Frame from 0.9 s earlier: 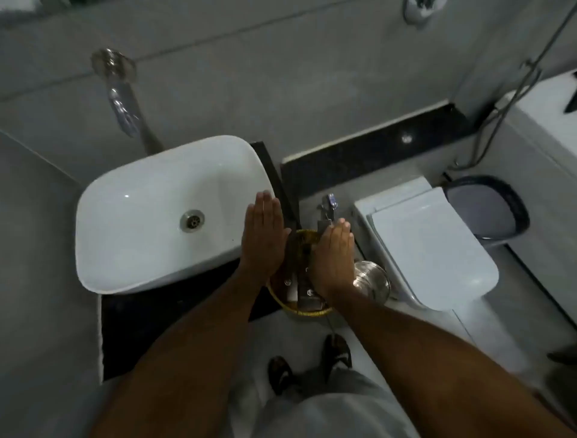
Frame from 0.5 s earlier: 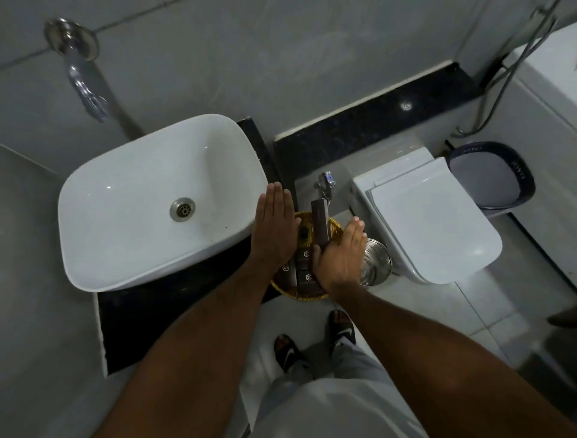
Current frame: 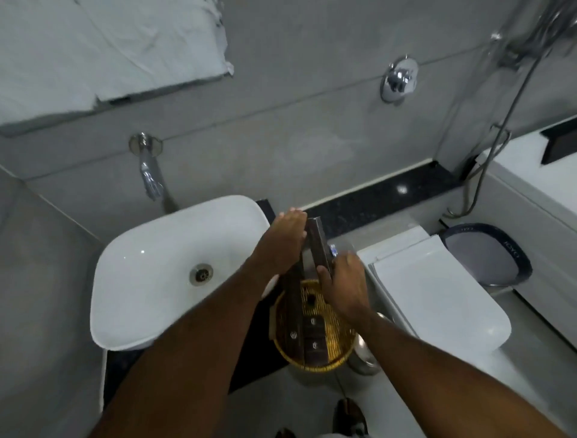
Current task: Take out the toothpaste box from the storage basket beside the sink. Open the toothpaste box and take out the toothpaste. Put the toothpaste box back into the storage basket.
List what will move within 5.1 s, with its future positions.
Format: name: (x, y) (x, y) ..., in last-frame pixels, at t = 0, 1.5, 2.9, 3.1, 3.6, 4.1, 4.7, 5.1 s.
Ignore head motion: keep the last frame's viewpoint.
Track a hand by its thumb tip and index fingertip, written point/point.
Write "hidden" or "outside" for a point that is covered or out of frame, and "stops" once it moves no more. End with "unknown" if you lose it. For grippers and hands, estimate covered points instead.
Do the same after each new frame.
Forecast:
long dark brown toothpaste box: (318, 245) (143, 82) (197, 70) (234, 113) (363, 219) (428, 302) (375, 335) (375, 335)
white toothbrush: hidden hidden (157, 158) (163, 192) (316, 229) (388, 296) (362, 328) (396, 297)
small red and blue toothpaste tube: hidden hidden (171, 189) (176, 206) (320, 238) (350, 297) (369, 333) (403, 298)
left hand: (301, 233)/(302, 212) (141, 119)/(156, 118) (162, 179)/(188, 181) (170, 204)/(188, 203) (314, 242)/(325, 245) (393, 309)/(393, 309) (367, 339)/(367, 339) (401, 305)/(408, 306)
right hand: (317, 262)/(326, 271) (190, 50)/(169, 34) (238, 45)/(218, 24) (272, 139)/(270, 129) (354, 238)/(366, 221) (426, 309)/(430, 303) (397, 354)/(402, 346) (425, 320)/(422, 320)

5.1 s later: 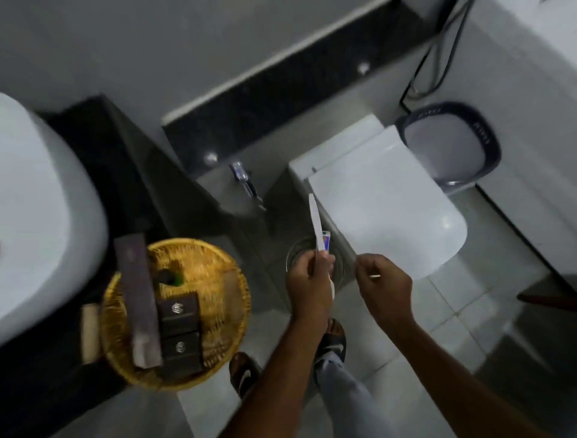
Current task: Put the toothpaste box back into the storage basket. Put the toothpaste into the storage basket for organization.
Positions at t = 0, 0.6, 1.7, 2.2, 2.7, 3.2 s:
white toothbrush: (319, 239) (57, 270) (198, 315) (177, 326) stops
small red and blue toothpaste tube: (325, 243) (81, 283) (98, 343) (114, 338) (148, 318) (201, 302)
left hand: (324, 253)/(333, 255) (70, 281)/(106, 281) (103, 348)/(107, 348) (119, 339)/(127, 332) (160, 316)/(171, 316) (138, 340)/(143, 330)
right hand: (359, 265)/(355, 266) (81, 354)/(88, 332) (177, 253)/(186, 256) (177, 251)/(175, 270) (172, 349)/(170, 355) (194, 281)/(210, 276)

